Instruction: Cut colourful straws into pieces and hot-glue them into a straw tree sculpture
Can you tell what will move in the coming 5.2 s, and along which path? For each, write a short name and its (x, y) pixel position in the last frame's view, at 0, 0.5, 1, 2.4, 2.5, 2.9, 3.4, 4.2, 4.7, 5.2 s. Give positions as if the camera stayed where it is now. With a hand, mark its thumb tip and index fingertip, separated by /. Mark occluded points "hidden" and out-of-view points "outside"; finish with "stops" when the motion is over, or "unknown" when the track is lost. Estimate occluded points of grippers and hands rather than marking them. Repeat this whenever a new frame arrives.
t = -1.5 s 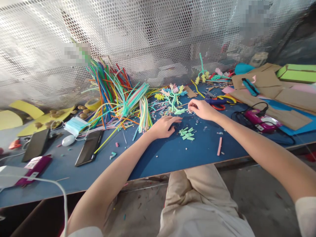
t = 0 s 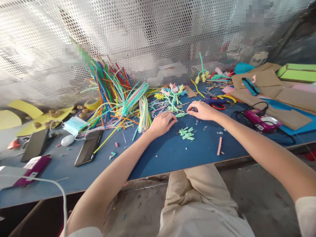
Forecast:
blue hot glue gun: (211, 101) (211, 101) (211, 101) (211, 101) (211, 101) (211, 101) (211, 101) (211, 101) (208, 99) (214, 85)
left hand: (176, 121)/(175, 121) (173, 118)/(174, 120) (174, 122)/(175, 121) (173, 118)/(174, 118) (173, 118)/(173, 116) (173, 117)/(173, 117) (173, 115)/(174, 114) (173, 116)/(172, 116) stops
right hand: (188, 112)/(188, 113) (188, 112)/(188, 114) (188, 112)/(188, 114) (189, 114)/(189, 113) (188, 113)/(189, 114) (188, 112)/(190, 114) (188, 109)/(189, 110) (215, 99)/(217, 94) (214, 103)/(212, 96) (208, 90)/(210, 86)

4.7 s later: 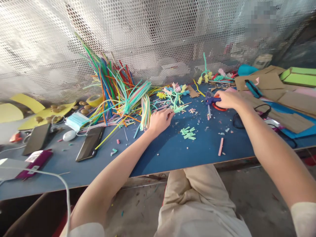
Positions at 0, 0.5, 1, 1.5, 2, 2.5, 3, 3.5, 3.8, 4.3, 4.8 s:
blue hot glue gun: (211, 99) (218, 86) (212, 93) (208, 98) (207, 99) (200, 98) (193, 103) (196, 100) (196, 103) (193, 108) (194, 105)
small mint green straw branch: (179, 110) (180, 110) (180, 110) (181, 113) stops
left hand: (174, 114)/(173, 113) (173, 114)/(173, 114) (174, 115)/(173, 113) (175, 116)/(175, 116) (176, 117)/(176, 117) (174, 112)/(174, 111) (175, 112)/(174, 112) (171, 111)/(171, 111) (163, 106)/(165, 106) (166, 109)/(166, 108) (165, 109)/(166, 111)
right hand: (216, 104)/(215, 97) (211, 91)/(213, 87) (204, 99)/(210, 99) (202, 104)/(206, 106) (201, 105)/(205, 106) (192, 102)/(199, 111) (186, 106)/(194, 115) (188, 104)/(194, 111) (196, 108)/(197, 107) (193, 114)/(194, 113) (192, 111)/(195, 110)

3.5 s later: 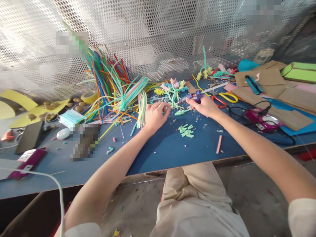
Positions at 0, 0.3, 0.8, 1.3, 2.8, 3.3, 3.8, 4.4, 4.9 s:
blue hot glue gun: (195, 97) (194, 99) (190, 105) (192, 101) (193, 100) (192, 103) (191, 107) stops
left hand: (169, 108)/(169, 108) (161, 103)/(163, 103) (163, 106)/(164, 105) (163, 106)/(164, 108) (168, 109)/(165, 104) (163, 105)/(163, 100) (165, 106)/(165, 106) stops
right hand: (186, 100)/(192, 108) (194, 105)/(196, 104) (191, 111)/(193, 110) (190, 108)/(193, 107) (190, 107)/(193, 107) (190, 110)/(192, 109) (189, 113)/(190, 111) stops

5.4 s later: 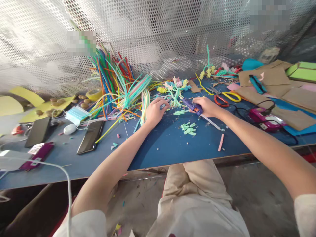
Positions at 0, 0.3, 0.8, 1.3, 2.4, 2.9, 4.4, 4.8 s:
left hand: (168, 106)/(169, 107) (167, 105)/(167, 102) (167, 106)/(168, 104) (167, 105)/(166, 103) (166, 102)/(166, 99) (168, 105)/(169, 102) (181, 111)/(181, 111) (180, 109)/(179, 110)
right hand: (191, 112)/(193, 110) (191, 112)/(193, 110) (192, 111)/(193, 111) (192, 111)/(193, 111) (191, 112)/(193, 111) (192, 112)/(193, 111) (185, 110)/(188, 111) (185, 107)/(190, 108)

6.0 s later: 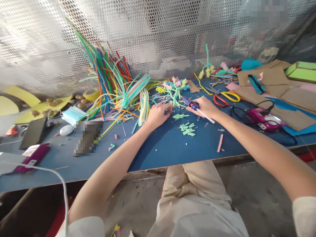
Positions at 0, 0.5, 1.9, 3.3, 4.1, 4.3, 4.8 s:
blue hot glue gun: (191, 104) (191, 105) (204, 101) (207, 100) (206, 99) (206, 99) (204, 101)
small mint green straw branch: (180, 117) (180, 117) (183, 116) (178, 107) (178, 104) (179, 104) (179, 106)
left hand: (168, 113)/(174, 109) (172, 111)/(173, 109) (177, 118)/(174, 117) (173, 110)/(172, 109) (172, 107)/(172, 106) (173, 108)/(173, 107) (174, 109)/(174, 108)
right hand: (186, 110)/(195, 111) (187, 111)/(194, 112) (196, 109)/(207, 108) (198, 106)/(206, 107) (198, 106)/(203, 108) (197, 106)/(204, 108) (196, 107)/(210, 107)

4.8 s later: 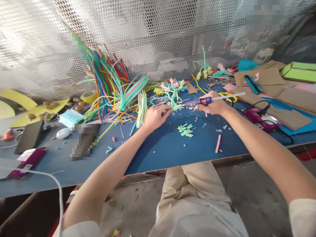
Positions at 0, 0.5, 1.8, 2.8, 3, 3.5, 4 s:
blue hot glue gun: (201, 102) (201, 102) (209, 102) hidden hidden hidden hidden
small mint green straw branch: (177, 107) (177, 108) (176, 104) (177, 106) (178, 106) (182, 110) (184, 112)
short mint green straw piece: hidden hidden (190, 129) (189, 112) (188, 107) (189, 108) hidden
left hand: (172, 111)/(171, 109) (172, 110)/(172, 110) (170, 108)/(170, 107) (171, 110)/(171, 108) (171, 110)/(171, 108) (175, 113)/(175, 111) (176, 115)/(178, 113)
right hand: (193, 108)/(207, 108) (192, 108)/(205, 108) (192, 130)/(192, 128) (190, 114)/(190, 113) (191, 110)/(190, 111) (193, 106)/(190, 107) (196, 108)/(205, 112)

